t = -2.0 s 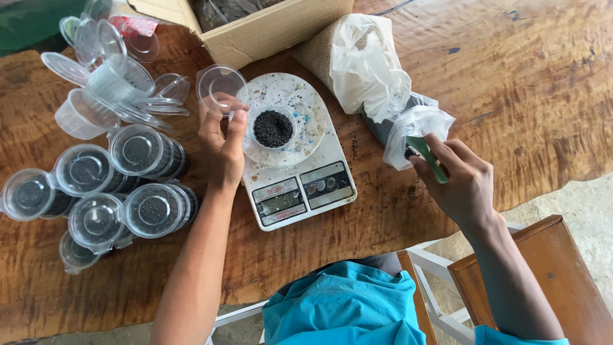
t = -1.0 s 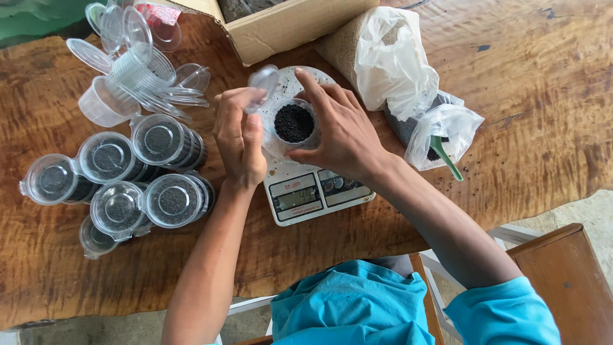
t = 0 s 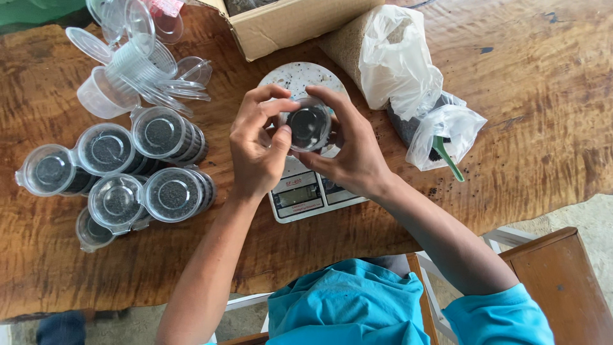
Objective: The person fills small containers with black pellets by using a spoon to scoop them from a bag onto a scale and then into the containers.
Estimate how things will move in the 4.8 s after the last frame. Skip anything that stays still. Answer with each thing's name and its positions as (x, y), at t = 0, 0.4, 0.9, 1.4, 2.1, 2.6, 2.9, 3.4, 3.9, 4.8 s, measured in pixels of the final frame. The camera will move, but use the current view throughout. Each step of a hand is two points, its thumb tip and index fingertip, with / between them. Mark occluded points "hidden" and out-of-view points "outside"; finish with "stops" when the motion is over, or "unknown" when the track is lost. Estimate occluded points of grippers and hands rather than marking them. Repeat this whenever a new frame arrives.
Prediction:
clear plastic cup with hinged lid: (308, 127) (314, 137) (312, 147) (314, 144) (300, 130) (301, 130) (311, 135) (305, 136) (187, 166) (65, 246)
left hand: (283, 127)/(299, 108) (296, 139)/(315, 121) (292, 116)/(288, 122) (293, 119)/(295, 140) (270, 106)/(273, 129) (273, 108)/(274, 132) (285, 116)/(283, 141) (271, 113)/(277, 136) (250, 105)/(240, 105) (243, 117)/(253, 114)
right hand: (294, 153)/(307, 92) (330, 114)/(303, 104) (321, 118)/(296, 119) (325, 112)/(300, 120) (292, 151)/(287, 124) (309, 123)/(290, 119) (323, 107)/(305, 128) (292, 159)/(300, 104) (172, 209)/(157, 128) (73, 243)/(30, 223)

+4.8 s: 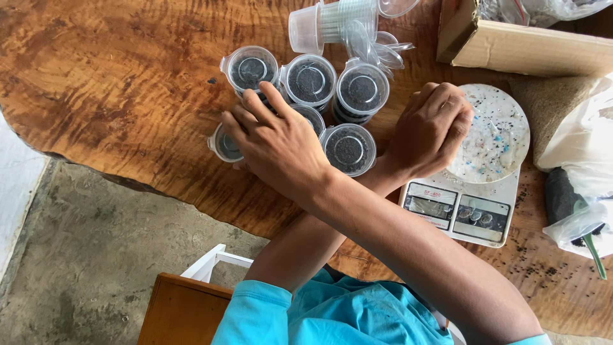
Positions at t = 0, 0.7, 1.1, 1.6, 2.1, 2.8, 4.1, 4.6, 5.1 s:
clear plastic cup with hinged lid: hidden hidden (385, 14) (372, 12) (371, 15) (373, 14) (398, 10) (463, 26) (529, 124)
left hand: (465, 115)/(466, 116) (463, 106)/(465, 106) (444, 101)/(453, 94) (455, 99)/(455, 81) (452, 97)/(454, 82) (450, 99)/(455, 85) (449, 101)/(459, 89) (451, 91)/(453, 100) (506, 123)/(495, 69)
right hand: (241, 145)/(225, 109) (360, 63)/(361, 38) (402, 35)/(407, 31) (374, 29)/(388, 33) (379, 30)/(399, 41) (385, 33)/(395, 35) (400, 38)/(412, 32) (440, 48)/(440, 49) (528, 142)/(522, 108)

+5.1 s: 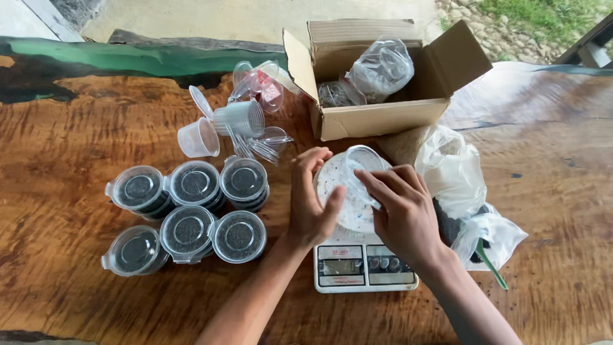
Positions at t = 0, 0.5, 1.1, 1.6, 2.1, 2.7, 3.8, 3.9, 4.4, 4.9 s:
clear plastic cup with hinged lid: (364, 184) (359, 183) (379, 177) (377, 180) (376, 180) (377, 180) (376, 182) (376, 183) (377, 186) (367, 189)
green plastic spoon: (490, 265) (490, 265) (490, 265) (499, 262) (499, 266) (487, 267) (516, 286) (520, 295) (452, 242) (390, 195)
left hand: (344, 189)/(326, 150) (360, 192)/(339, 151) (361, 191)/(338, 150) (362, 194)/(334, 151) (360, 194)/(334, 153) (360, 192)/(335, 153) (358, 193)/(333, 152) stops
right hand: (378, 196)/(357, 172) (378, 204)/(373, 186) (510, 279)/(529, 266) (503, 270)/(509, 267) (492, 261)/(493, 257) (478, 253)/(477, 249) (501, 273)/(505, 269) (502, 280)/(508, 277) (436, 238)/(439, 232) (385, 194)/(384, 192)

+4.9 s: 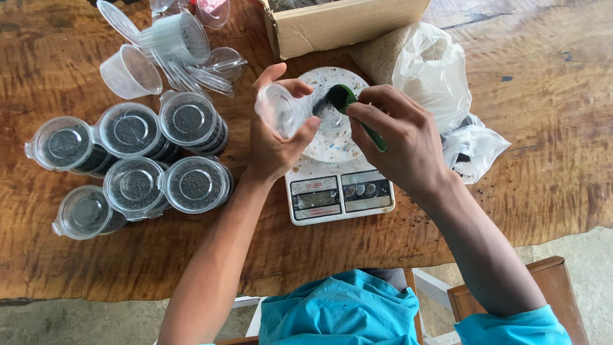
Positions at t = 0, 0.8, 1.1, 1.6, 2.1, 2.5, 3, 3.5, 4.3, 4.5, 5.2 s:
green plastic spoon: (358, 115) (440, 143) (542, 200) (478, 175) (476, 183) (481, 193) (492, 214) (395, 144) (375, 122) (475, 124) (542, 184)
left hand: (317, 119)/(286, 69) (301, 121)/(278, 66) (307, 121)/(283, 65) (311, 122)/(279, 62) (313, 123)/(282, 63) (314, 123)/(282, 63) (311, 121)/(287, 67) (311, 122)/(278, 61) (290, 126)/(275, 59) (271, 116)/(279, 64) (237, 101)/(271, 61)
right hand: (351, 115)/(349, 113) (414, 141)/(418, 132) (514, 187)/(516, 183) (463, 168)/(465, 166) (463, 165)/(461, 163) (467, 178)/(467, 173) (474, 201)/(477, 197) (378, 138)/(374, 134) (379, 117)/(367, 118) (461, 120)/(453, 121) (528, 179)/(526, 169)

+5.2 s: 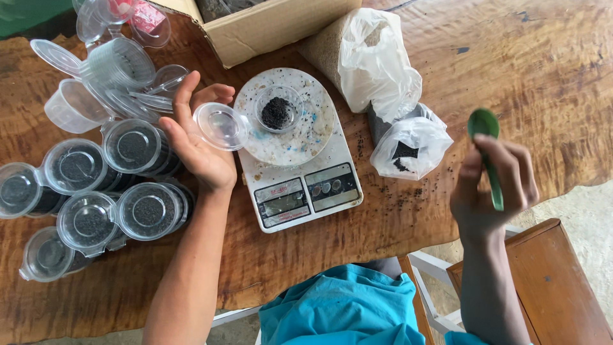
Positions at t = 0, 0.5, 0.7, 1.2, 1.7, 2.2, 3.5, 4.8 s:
green plastic spoon: (489, 156) (418, 175) (414, 161) (418, 168) (422, 178) (426, 200) (333, 134) (441, 171)
left hand: (162, 123)/(197, 76) (168, 112)/(195, 84) (171, 112)/(200, 90) (179, 107)/(206, 93) (184, 105)/(209, 93) (187, 105)/(213, 94) (187, 105)/(216, 96) (191, 106)/(218, 96)
right hand: (475, 154)/(473, 144) (404, 171)/(400, 171) (404, 157)/(399, 155) (406, 158)/(401, 149) (409, 171)/(405, 162) (411, 194)/(407, 188) (327, 131)/(309, 122) (434, 166)/(423, 166)

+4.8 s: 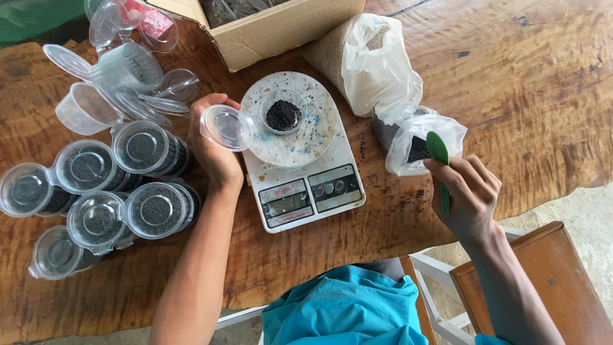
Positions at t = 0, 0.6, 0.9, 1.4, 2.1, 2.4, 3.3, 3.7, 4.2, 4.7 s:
green plastic spoon: (442, 171) (446, 187) (436, 199) (429, 174) (427, 174) (421, 180) (427, 173) (434, 180) (433, 196) (326, 131)
right hand: (435, 166)/(424, 165) (434, 190)/(431, 175) (423, 199)/(416, 180) (422, 175)/(416, 157) (422, 183)/(419, 170) (416, 185)/(414, 180) (417, 166)/(416, 162) (422, 175)/(424, 172) (418, 189)/(423, 188) (319, 129)/(313, 130)

